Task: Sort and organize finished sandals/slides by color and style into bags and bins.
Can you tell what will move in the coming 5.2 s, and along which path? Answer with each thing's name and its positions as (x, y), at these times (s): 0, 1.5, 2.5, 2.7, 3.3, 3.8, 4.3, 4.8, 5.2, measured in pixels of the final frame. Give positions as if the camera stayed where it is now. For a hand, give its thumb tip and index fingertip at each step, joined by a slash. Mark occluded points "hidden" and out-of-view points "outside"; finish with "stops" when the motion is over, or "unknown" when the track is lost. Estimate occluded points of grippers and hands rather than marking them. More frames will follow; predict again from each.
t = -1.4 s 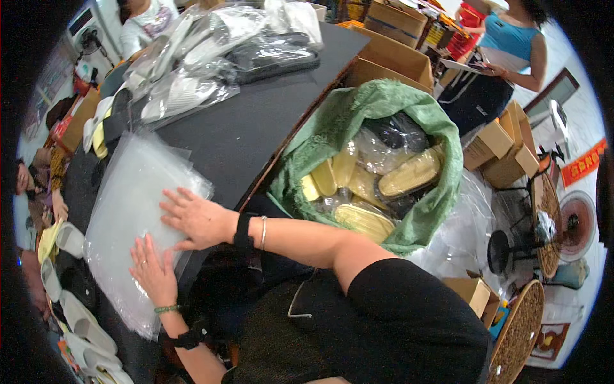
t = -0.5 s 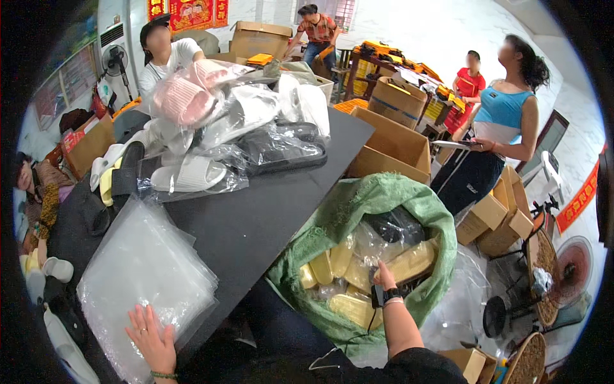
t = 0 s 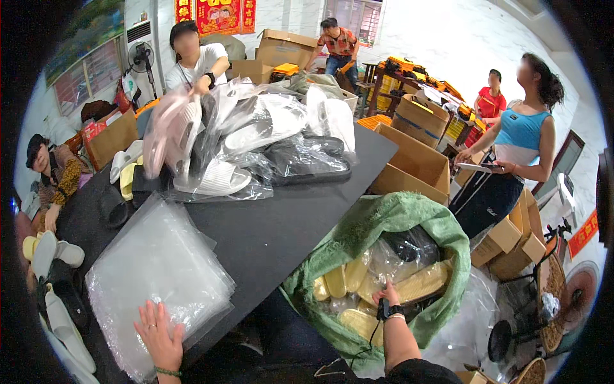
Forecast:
pair of yellow slides: (414, 285) (416, 279) (420, 306) (423, 297) (440, 88) (221, 195) (241, 246) (228, 253) (117, 246)
pair of light grey slides: hidden hidden (390, 268) (384, 274) (361, 73) (275, 118) (262, 167) stops
bagged pair of black slides: (411, 246) (411, 245) (365, 298) (356, 316) (322, 101) (318, 147) hidden hidden hidden
clear plastic bag: (411, 283) (413, 278) (417, 308) (420, 301) (440, 88) (219, 200) (240, 252) (230, 256) (173, 220)
clear plastic bag: hidden hidden (389, 272) (384, 278) (362, 85) (276, 123) (264, 175) stops
right hand: (390, 277)/(383, 288) (394, 258)/(382, 260) (401, 308)/(400, 308) (404, 305)/(403, 304) (392, 113)/(391, 98) (253, 200)/(241, 186) (291, 193)/(284, 190) (294, 211)/(292, 192) (181, 131)/(173, 93)

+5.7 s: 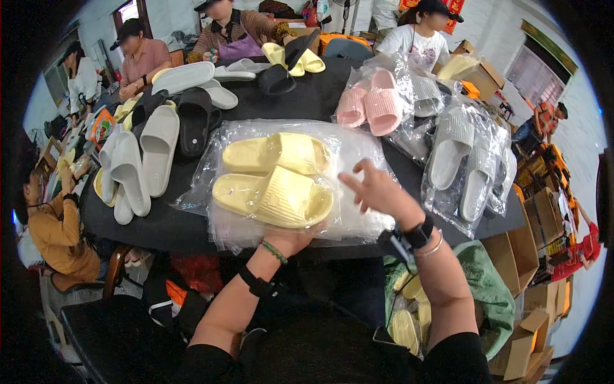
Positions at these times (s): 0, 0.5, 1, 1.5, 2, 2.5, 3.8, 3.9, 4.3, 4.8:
pair of yellow slides: (275, 180) (297, 176) (298, 176) (313, 170) (312, 174) stops
clear plastic bag: (264, 184) (290, 181) (292, 179) (305, 174) (306, 177) (299, 179) (301, 179) (297, 179) (307, 179) (307, 181)
left hand: (323, 221)/(319, 200) (325, 228)/(313, 203) (323, 226)/(311, 203) (324, 225)/(303, 214) (310, 241)/(297, 221) (248, 153)/(245, 152) (245, 113)/(257, 113) (235, 132)/(247, 129) (280, 182)/(306, 153) (293, 173)/(302, 164)
right hand: (341, 179)/(356, 172) (366, 201)/(369, 183) (351, 154)/(360, 152) (367, 156)/(375, 141) (357, 161)/(367, 146) (357, 159)/(367, 145) (357, 160)/(368, 147) (353, 159)/(364, 146) (358, 160)/(372, 147) (346, 161)/(362, 148)

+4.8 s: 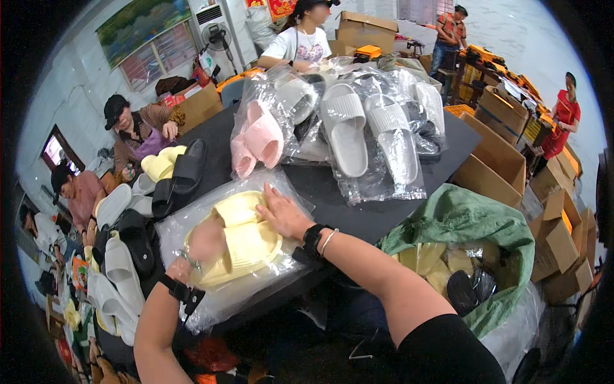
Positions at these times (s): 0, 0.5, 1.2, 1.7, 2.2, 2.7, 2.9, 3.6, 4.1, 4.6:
pair of yellow slides: (238, 238) (136, 263) (242, 232) (191, 258) (185, 268) (185, 266) (184, 269) (181, 268) (152, 263) (87, 257)
left hand: (223, 243)/(226, 231) (125, 261)/(126, 258) (240, 221)/(236, 224) (183, 248)/(179, 251) (178, 260)/(173, 262) (179, 257)/(176, 260) (179, 256)/(177, 261) (186, 260)/(175, 263) (150, 259)/(150, 257) (125, 265)/(108, 256)

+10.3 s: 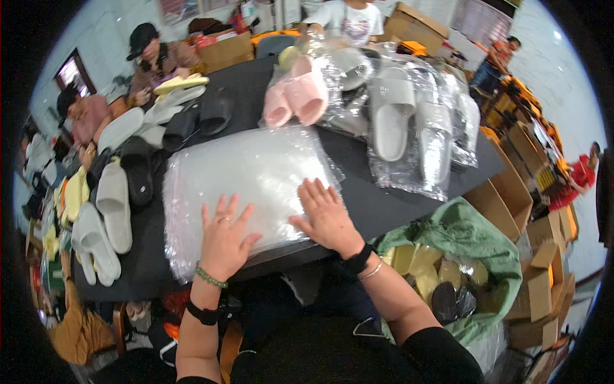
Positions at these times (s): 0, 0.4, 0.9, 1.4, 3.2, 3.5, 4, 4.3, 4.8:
pair of light grey slides: (412, 127) (412, 127) (409, 125) (419, 143) (257, 189) (239, 187) (240, 189) (247, 186) (240, 188)
clear plastic bag: (411, 135) (411, 135) (409, 134) (420, 152) (249, 195) (233, 193) (232, 197) (236, 196) (217, 210)
left hand: (260, 238)/(254, 209) (266, 227)/(259, 200) (265, 227)/(257, 201) (266, 227)/(257, 201) (267, 229)/(257, 205) (273, 227)/(267, 207) (275, 228)/(265, 205) (277, 225)/(265, 204) (178, 226)/(175, 227)
right hand: (294, 218)/(305, 186) (336, 185)/(343, 159) (430, 160)/(448, 160) (460, 162)/(453, 158) (318, 159)/(330, 136) (289, 149)/(297, 119) (292, 189)/(299, 147) (291, 171)/(302, 140) (300, 163)/(309, 138)

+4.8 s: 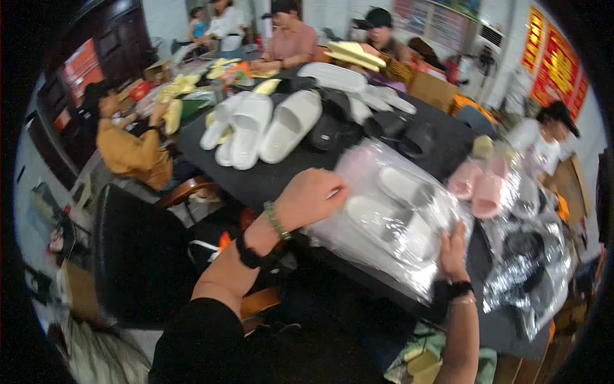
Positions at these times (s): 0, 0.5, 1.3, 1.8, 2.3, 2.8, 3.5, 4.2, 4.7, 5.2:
pair of light grey slides: (401, 213) (401, 213) (401, 213) (401, 213) (410, 218) (376, 192) (426, 161) (405, 212) stops
clear plastic bag: (391, 217) (392, 218) (394, 215) (393, 220) (396, 222) (391, 223) (401, 232) stops
left hand: (352, 197)/(345, 194) (390, 152)/(371, 155) (393, 154)/(390, 159) (378, 181)/(385, 179) (394, 214)/(417, 206) (369, 185)/(375, 182) (413, 155)/(414, 146) (403, 209)/(400, 201) stops
right hand: (445, 234)/(464, 222) (451, 232)/(464, 223) (445, 232)/(459, 224) (441, 232)/(459, 223) (442, 234)/(460, 226) (438, 233)/(458, 225) (434, 237)/(458, 224) stops

